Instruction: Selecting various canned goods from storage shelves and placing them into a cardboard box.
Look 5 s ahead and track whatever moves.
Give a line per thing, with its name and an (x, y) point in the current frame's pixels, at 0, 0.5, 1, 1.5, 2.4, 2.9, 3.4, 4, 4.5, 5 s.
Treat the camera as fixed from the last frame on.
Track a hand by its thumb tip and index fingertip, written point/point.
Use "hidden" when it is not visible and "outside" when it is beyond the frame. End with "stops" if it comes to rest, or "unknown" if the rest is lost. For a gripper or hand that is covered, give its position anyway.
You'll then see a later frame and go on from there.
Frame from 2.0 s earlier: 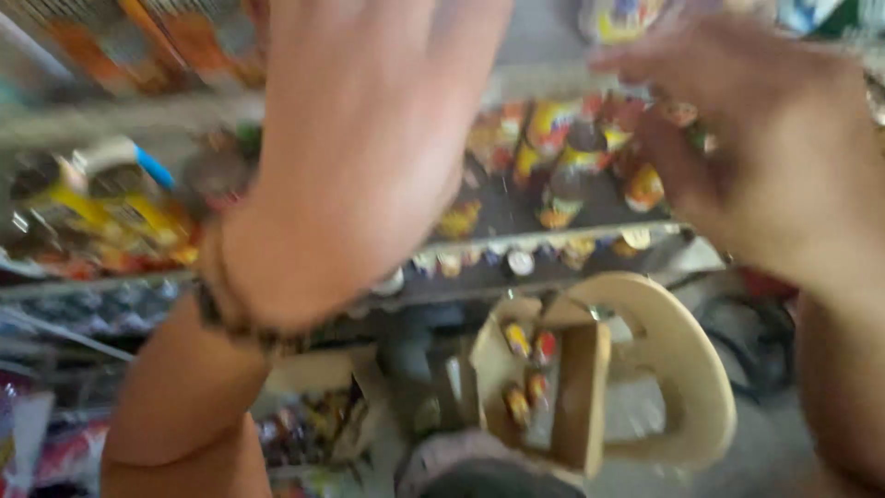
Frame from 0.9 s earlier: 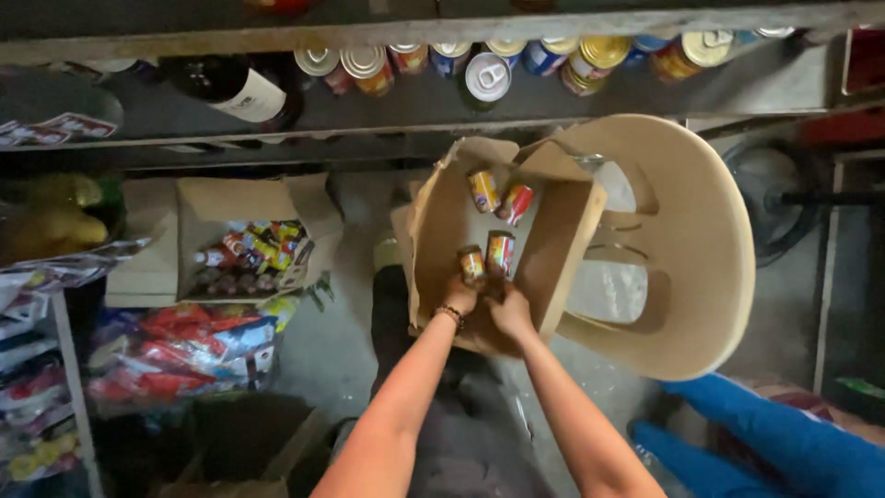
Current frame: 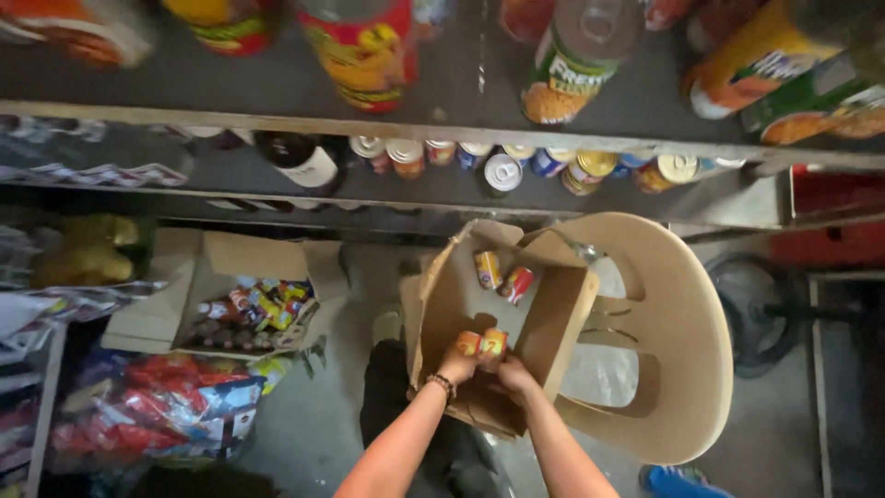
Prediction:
red-orange Lucky 7 can: (467, 344) (440, 337) (210, 179) hidden hidden hidden hidden hidden hidden hidden
red-orange Lucky 7 can: (492, 344) (476, 334) (451, 295) (348, 22) hidden hidden hidden hidden hidden hidden
left hand: (490, 355)/(483, 344) (458, 350)/(445, 327) (348, 201)/(250, 73) unknown
right hand: (483, 363)/(488, 348) (470, 364)/(468, 322) (447, 295)/(452, 257) (411, 162)/outside unknown

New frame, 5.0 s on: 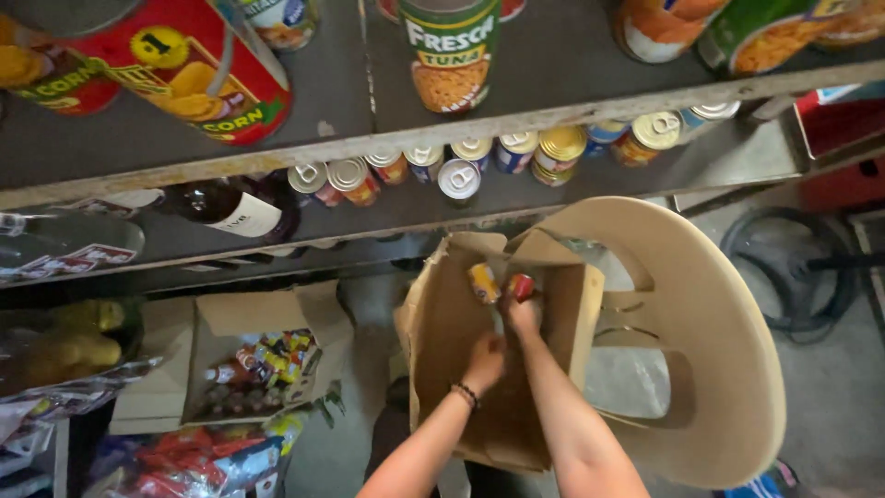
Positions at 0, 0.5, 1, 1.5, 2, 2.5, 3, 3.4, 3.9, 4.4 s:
red-orange Lucky 7 can: (520, 289) (511, 313) (464, 363) (158, 461) hidden hidden hidden hidden hidden hidden
left hand: (503, 340)/(505, 334) (495, 336)/(490, 337) (455, 346)/(465, 332) outside/(112, 400) unknown
right hand: (506, 286)/(518, 301) (502, 312)/(504, 311) (480, 374)/(474, 346) (247, 487)/(273, 328) unknown

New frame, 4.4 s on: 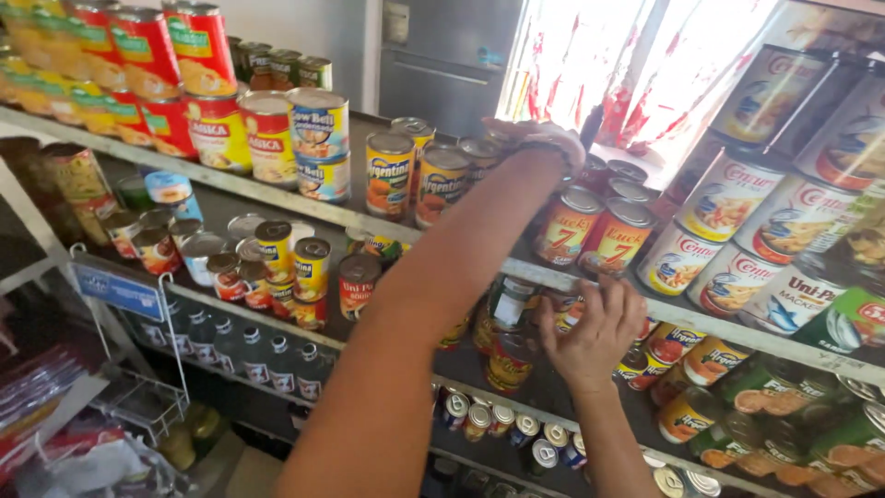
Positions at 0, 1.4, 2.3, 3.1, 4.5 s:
yellow Argentina can with orange picture: (441, 185) (435, 162) (449, 319) outside hidden
yellow Argentina meat loaf can: hidden (505, 185) (584, 318) outside hidden
left hand: (546, 177)/(547, 142) (463, 171)/(406, 115) (460, 319)/(438, 274) outside outside
right hand: (546, 301)/(586, 280) (475, 140)/(487, 117) (602, 289)/(643, 248) outside outside

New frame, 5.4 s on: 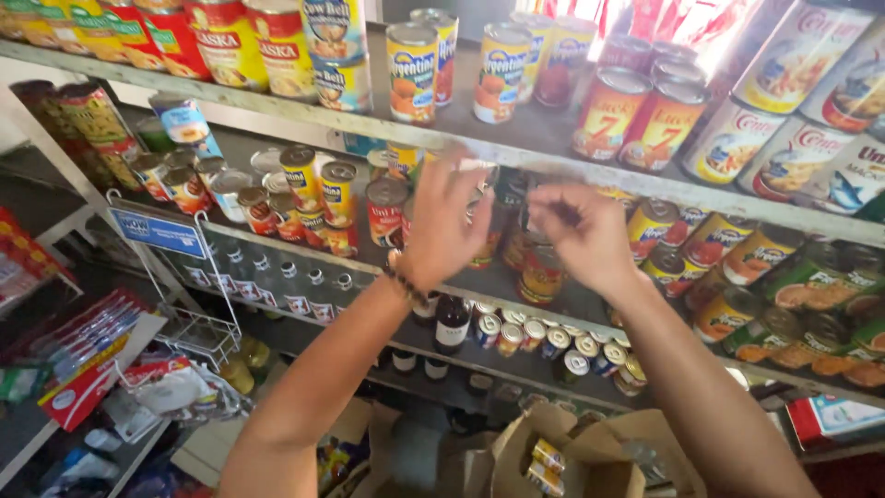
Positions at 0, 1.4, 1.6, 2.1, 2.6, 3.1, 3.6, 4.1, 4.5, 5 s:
yellow Argentina can with orange picture: (412, 73) (410, 120) (465, 276) (553, 484) outside outside outside outside hidden hidden
yellow Argentina can with orange picture: (501, 73) (559, 123) (603, 265) outside outside outside outside outside hidden hidden
left hand: (485, 200)/(482, 174) (447, 143)/(382, 108) (495, 292)/(462, 248) outside/(545, 464) outside outside outside (503, 446)/(509, 435) (508, 305)/(515, 286) (454, 98)/(432, 48)
right hand: (534, 218)/(531, 203) (552, 162)/(606, 98) (594, 289)/(642, 254) outside/(609, 486) outside outside outside (539, 451)/(530, 433) (549, 322)/(543, 306) (509, 160)/(504, 132)

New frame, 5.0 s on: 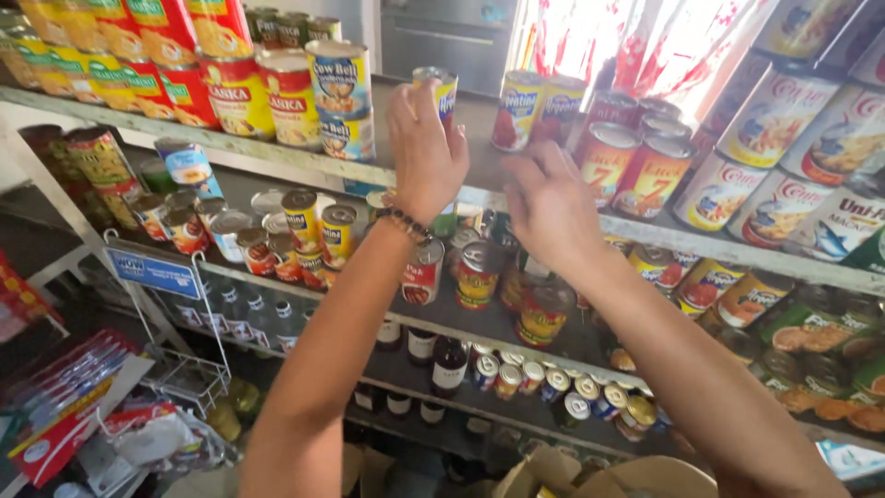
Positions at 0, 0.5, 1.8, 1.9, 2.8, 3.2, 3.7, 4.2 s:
yellow Argentina corned beef can: (436, 100) (425, 103) (522, 368) (533, 414) outside outside outside outside
yellow Argentina corned beef can: (517, 111) (509, 112) (619, 362) (621, 406) outside outside stops
left hand: (459, 132)/(439, 86) (451, 136)/(420, 76) (498, 385)/(471, 387) (517, 426)/(492, 419) outside outside outside (551, 473)/(554, 461)
right hand: (514, 191)/(509, 164) (517, 122)/(521, 88) (646, 379)/(650, 346) (639, 422)/(646, 400) outside outside outside (553, 465)/(548, 459)

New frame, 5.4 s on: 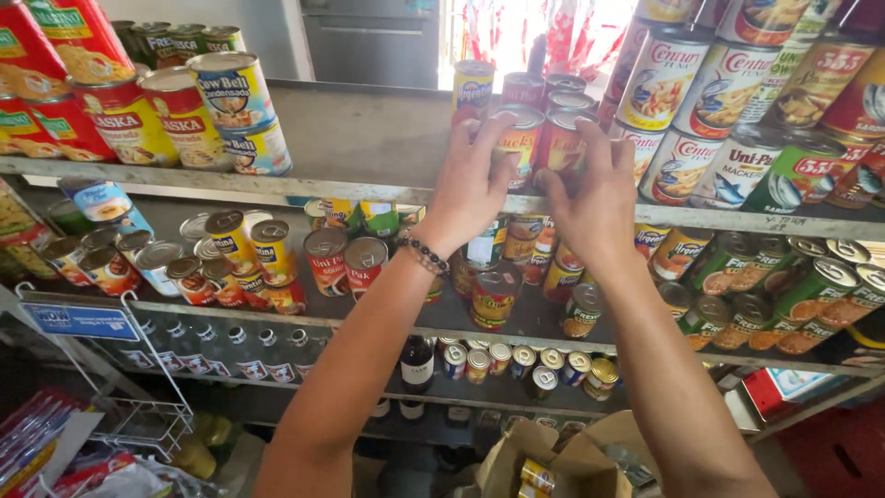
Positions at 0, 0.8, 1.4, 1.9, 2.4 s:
yellow Argentina corned beef can: (472, 91) (471, 98) (447, 164) outside outside
left hand: (514, 158)/(511, 116) (493, 81)/(459, 64) (463, 184)/(418, 122) (517, 482)/(504, 471) outside
right hand: (547, 175)/(587, 117) (548, 181)/(617, 142) (572, 275)/(622, 240) outside/(513, 490) outside

